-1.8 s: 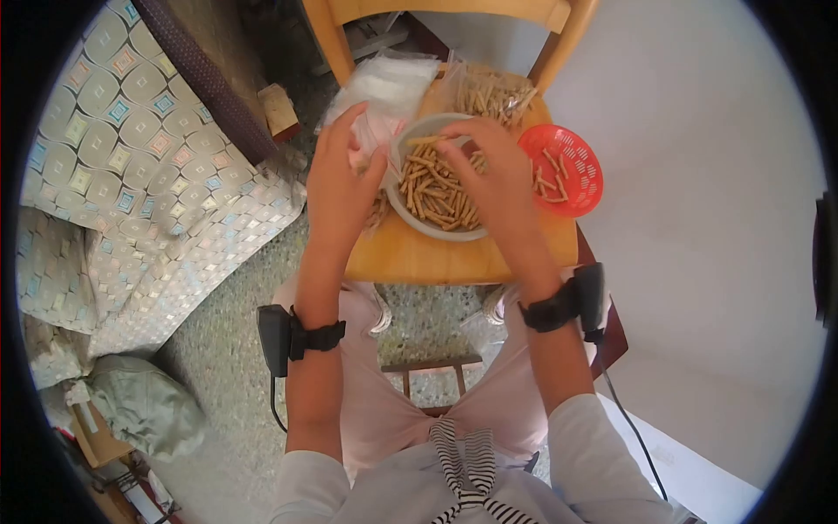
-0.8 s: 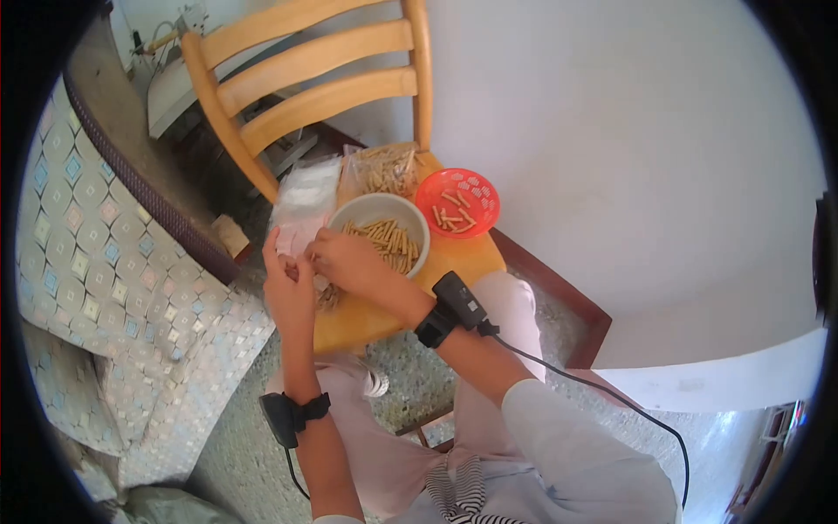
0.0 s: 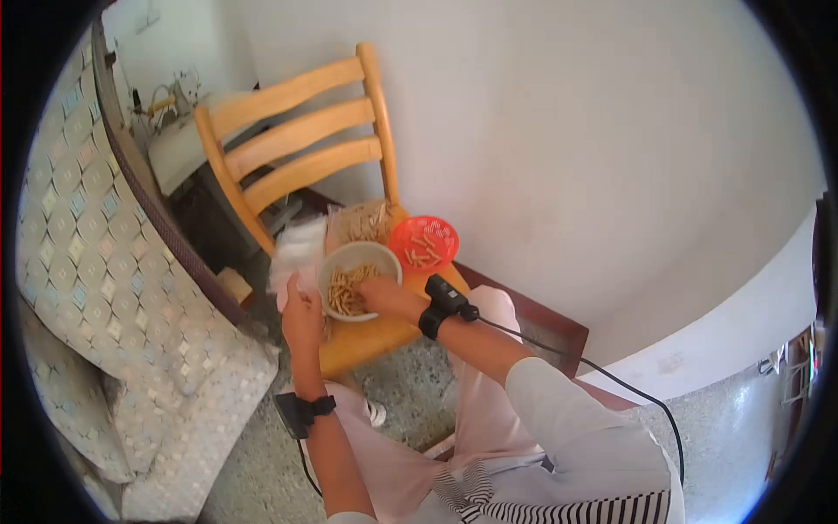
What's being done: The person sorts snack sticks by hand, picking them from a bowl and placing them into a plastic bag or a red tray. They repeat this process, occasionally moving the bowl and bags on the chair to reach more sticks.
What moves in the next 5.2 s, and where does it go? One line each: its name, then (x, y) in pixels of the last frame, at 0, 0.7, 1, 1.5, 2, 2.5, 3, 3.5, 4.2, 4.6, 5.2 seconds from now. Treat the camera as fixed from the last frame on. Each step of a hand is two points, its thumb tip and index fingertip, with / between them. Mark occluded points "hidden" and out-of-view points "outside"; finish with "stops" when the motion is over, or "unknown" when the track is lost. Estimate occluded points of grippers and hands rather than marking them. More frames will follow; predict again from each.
clear plastic bag partly filled with snack sticks: (323, 322) (326, 317) (328, 307) (332, 291) (327, 294) (320, 297) (319, 305) (324, 303) (317, 307) (315, 313) (310, 312)
tan snack stick: hidden hidden hidden (347, 251) (341, 261) (331, 261) (320, 262) (327, 264) (322, 267) (312, 277) (302, 282)
left hand: (314, 295)/(295, 274) (326, 282)/(324, 267) (337, 283)/(339, 277) (346, 280)/(330, 254) (341, 270)/(338, 259) (333, 269)/(329, 258) (324, 269)/(318, 260) (333, 269)/(326, 263) (315, 269)/(313, 263) (307, 272)/(305, 267) (295, 278)/(292, 275)
right hand: (362, 307)/(358, 300) (363, 305)/(358, 299) (370, 302)/(358, 299) (353, 255)/(344, 248) (343, 263)/(334, 254) (334, 266)/(329, 255) (336, 262)/(331, 252) (337, 268)/(334, 258) (330, 271)/(328, 263) (321, 298)/(315, 292) (322, 289)/(316, 281)

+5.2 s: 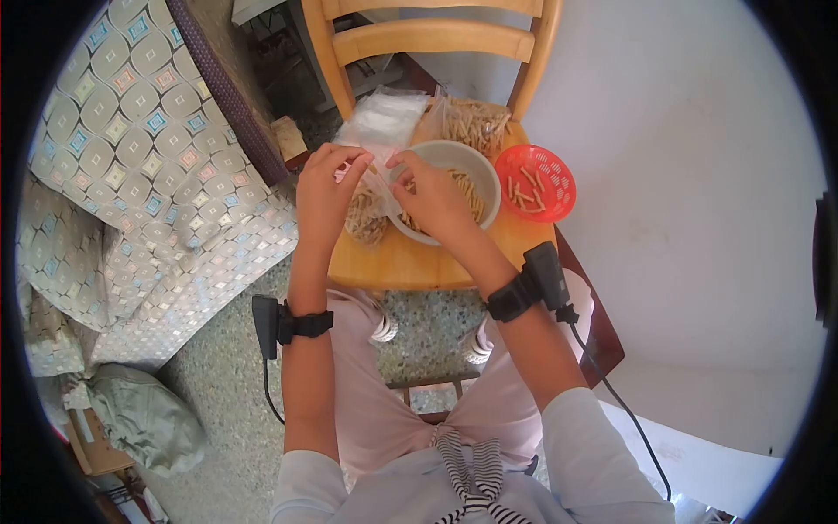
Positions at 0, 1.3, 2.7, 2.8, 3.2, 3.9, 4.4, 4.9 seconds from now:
clear plastic bag partly filled with snack sticks: (367, 210) (379, 215) (397, 189) (392, 194) (373, 209) (370, 212) stops
tan snack stick: hidden hidden (435, 171) (433, 168) (389, 153) (387, 154) hidden hidden
left hand: (365, 161)/(362, 155) (384, 160)/(389, 146) (430, 181)/(432, 170) (429, 178)/(431, 167) (383, 154)/(379, 143) (381, 162)/(377, 151) (372, 175)/(368, 165) (376, 187)/(370, 145)
right hand: (395, 187)/(391, 172) (440, 205)/(432, 192) (426, 184)/(426, 175) (426, 184)/(425, 178) (396, 198)/(392, 173) (397, 193)/(391, 183) (405, 185)/(399, 174) (435, 217)/(427, 196)

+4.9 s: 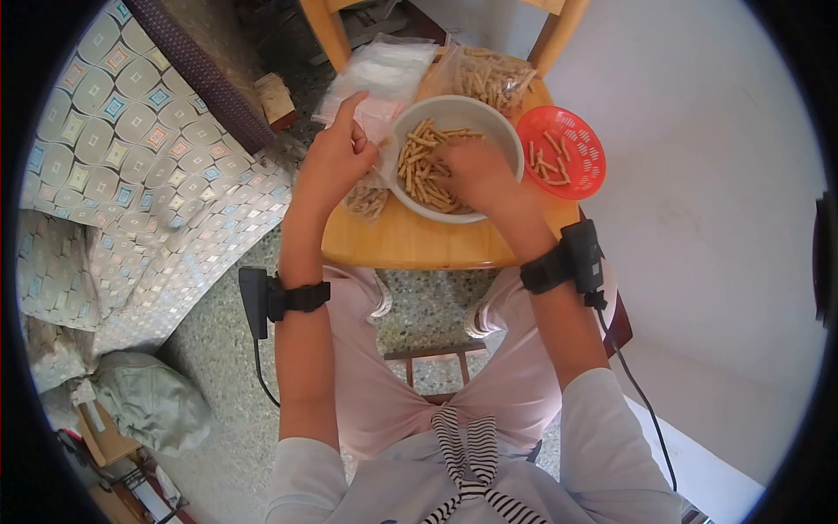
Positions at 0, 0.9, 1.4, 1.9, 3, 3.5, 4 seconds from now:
clear plastic bag partly filled with snack sticks: (369, 187) (371, 186) (375, 194) (405, 183) (402, 178) (405, 179) (405, 185)
tan snack stick: hidden hidden (459, 155) (449, 136) (439, 127) (453, 127) hidden
left hand: (374, 151)/(367, 101) (374, 119)/(348, 72) (398, 120)/(391, 84) (436, 156)/(430, 137) (432, 136)/(427, 123) (445, 131)/(442, 119) (426, 146)/(421, 137)
right hand: (444, 184)/(435, 159) (462, 197)/(452, 175) (454, 168)/(451, 155) (446, 146)/(441, 134) (447, 137)/(449, 130) (453, 134)/(460, 133) (462, 195)/(457, 177)

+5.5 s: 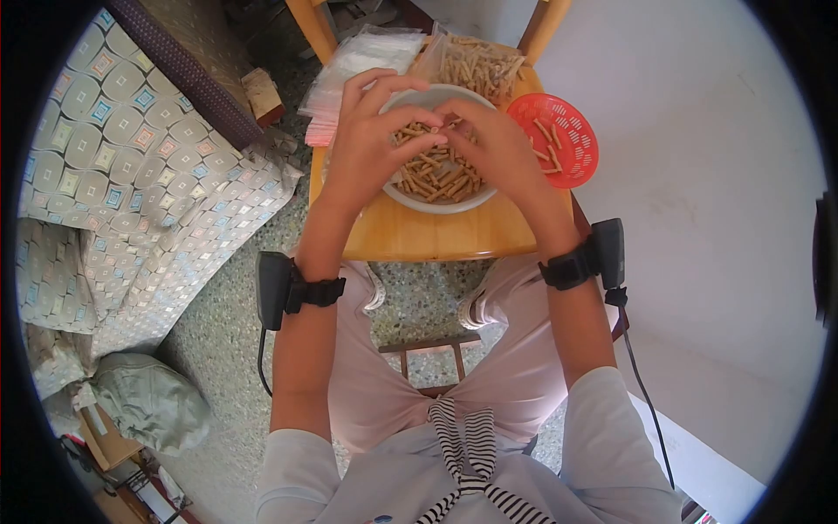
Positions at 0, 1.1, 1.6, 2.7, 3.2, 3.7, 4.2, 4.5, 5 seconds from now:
clear plastic bag partly filled with snack sticks: (393, 173) (374, 165) (359, 170) hidden (337, 146) (384, 179) (389, 171) (378, 168) (396, 172)
tan snack stick: (443, 128) (408, 105) (368, 118) hidden hidden hidden hidden hidden hidden
left hand: (438, 142)/(432, 128) (395, 101)/(387, 94) (364, 106)/(357, 101) (410, 148)/(408, 139) (428, 161)/(429, 136) (420, 130)/(419, 118) (425, 120)/(427, 108) (398, 112)/(398, 100) (418, 129)/(419, 110)
right hand: (438, 134)/(439, 120) (420, 137)/(420, 115) (389, 147)/(380, 128) (429, 175)/(425, 172) (446, 129)/(452, 129) (443, 111)/(442, 108) (419, 134)/(425, 124) (436, 115)/(440, 103) (422, 125)/(423, 109)

